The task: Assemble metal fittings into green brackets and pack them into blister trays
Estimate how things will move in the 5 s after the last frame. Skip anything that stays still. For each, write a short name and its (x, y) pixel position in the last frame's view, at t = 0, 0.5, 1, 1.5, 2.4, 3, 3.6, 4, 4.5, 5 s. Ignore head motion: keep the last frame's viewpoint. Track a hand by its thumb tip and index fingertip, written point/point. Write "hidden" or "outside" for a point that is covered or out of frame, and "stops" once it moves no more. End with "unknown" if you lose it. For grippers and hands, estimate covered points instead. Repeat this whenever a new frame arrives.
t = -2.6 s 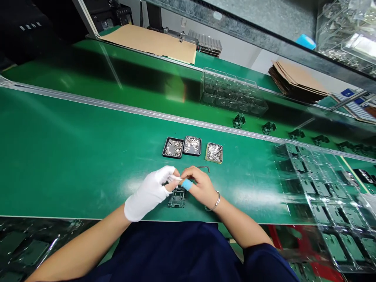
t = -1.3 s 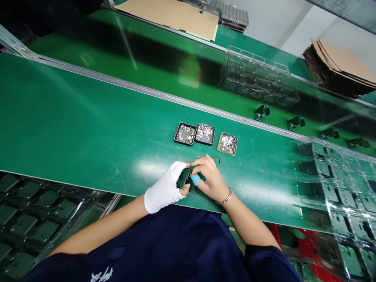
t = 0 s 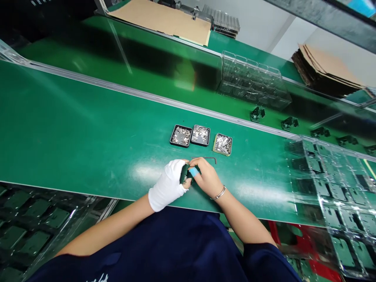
green plastic bracket: (186, 174) (180, 171) (176, 174) (176, 174) (176, 174) (180, 172) (181, 176) (180, 181) (179, 171) (175, 169)
L-shaped hex key: (208, 157) (208, 157) (208, 157) (208, 157) (208, 157) (208, 157) (208, 157) (208, 157) (195, 157) (186, 165)
left hand: (188, 177)/(188, 164) (180, 170)/(177, 154) (171, 164)/(171, 157) (183, 159)/(185, 159) (186, 169)/(183, 178) (184, 174)/(185, 162) (185, 177)/(185, 167) (179, 169)/(180, 173) (177, 178)/(177, 161) (175, 179)/(173, 164)
right hand: (193, 170)/(189, 169) (205, 136)/(199, 136) (201, 139)/(199, 140) (204, 135)/(204, 135) (184, 176)/(187, 173) (191, 167)/(189, 170) (191, 169)/(186, 169) (190, 174)/(183, 173) (199, 161)/(195, 160) (195, 169)/(188, 170)

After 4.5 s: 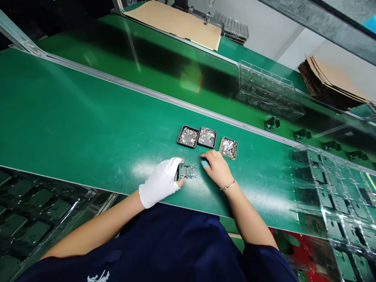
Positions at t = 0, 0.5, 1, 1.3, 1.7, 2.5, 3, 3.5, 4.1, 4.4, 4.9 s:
green plastic bracket: (186, 172) (182, 169) (182, 169) (182, 168) (186, 170) (188, 183) (192, 179) (191, 181) (191, 177) stops
L-shaped hex key: (203, 158) (192, 165) (193, 167) (193, 166) (198, 166) (207, 165) (207, 165) (207, 165) hidden hidden hidden
left hand: (182, 178)/(183, 161) (179, 178)/(179, 164) (180, 178)/(179, 164) (180, 178)/(179, 164) (186, 184)/(183, 156) (186, 190)/(186, 169) (185, 184)/(186, 163) (190, 172)/(183, 179) (189, 170)/(195, 165) stops
right hand: (204, 162)/(200, 162) (199, 170)/(193, 170) (201, 174)/(193, 173) (201, 174)/(193, 173) (193, 173)/(195, 172) (230, 152)/(226, 152) (223, 153)/(217, 150) (192, 179)/(183, 174) (199, 169)/(197, 171) (196, 171)/(195, 171) (196, 170)/(195, 171)

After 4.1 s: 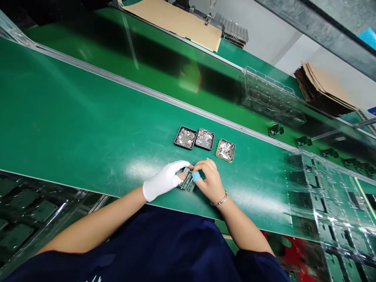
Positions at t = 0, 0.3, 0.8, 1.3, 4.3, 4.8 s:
clear blister tray of green brackets: (35, 211) (35, 211) (35, 211) (35, 211) outside outside
left hand: (186, 172)/(192, 167) (185, 173)/(189, 168) (186, 173)/(189, 168) (187, 170)/(189, 164) outside unknown

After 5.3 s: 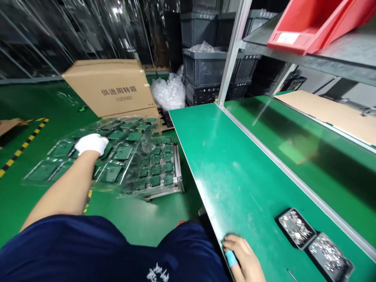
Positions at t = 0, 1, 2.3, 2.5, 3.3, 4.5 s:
green plastic bracket: hidden hidden hidden (264, 234) (269, 269) (269, 269)
clear blister tray of green brackets: (94, 155) hidden hidden (232, 145) stops
right hand: (230, 255)/(223, 247) (212, 247)/(211, 239) unknown

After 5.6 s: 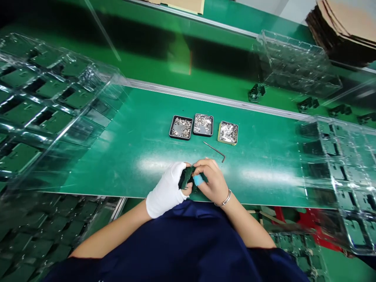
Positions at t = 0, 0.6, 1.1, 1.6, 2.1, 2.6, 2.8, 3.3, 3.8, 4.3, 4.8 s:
green plastic bracket: (187, 179) (189, 179) (189, 180) (190, 168) (181, 170) stops
left hand: (190, 182)/(190, 168) (192, 183)/(195, 171) (188, 175)/(193, 167) (190, 172)/(189, 159) (187, 174)/(183, 155) (179, 164)/(178, 151) (174, 160)/(175, 150) (189, 168)/(185, 177) (184, 184)/(181, 190) (187, 174)/(188, 159) (183, 174)/(186, 160)
right hand: (198, 176)/(193, 177) (199, 175)/(196, 176) (198, 178)/(194, 176) (195, 168)/(190, 162) (210, 131)/(205, 131) (207, 127)/(203, 127) (212, 124)/(206, 123) (192, 171)/(183, 174) (192, 186)/(190, 188) (195, 167)/(192, 169) (196, 169)/(190, 168)

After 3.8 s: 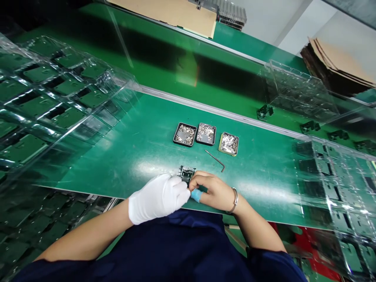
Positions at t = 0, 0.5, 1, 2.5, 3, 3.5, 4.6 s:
green plastic bracket: (187, 175) (185, 177) (183, 177) (184, 170) stops
L-shaped hex key: (216, 159) (216, 159) (216, 159) (206, 157) (195, 165) (195, 166) (195, 170)
left hand: (184, 189)/(181, 196) (187, 181)/(189, 166) (183, 180)/(188, 166) (183, 178)/(180, 160) stops
right hand: (192, 192)/(190, 194) (195, 174)/(193, 175) (196, 176)/(190, 174) (211, 157)/(208, 157) (202, 169)/(194, 168) (203, 172)/(195, 171) (201, 177)/(195, 176)

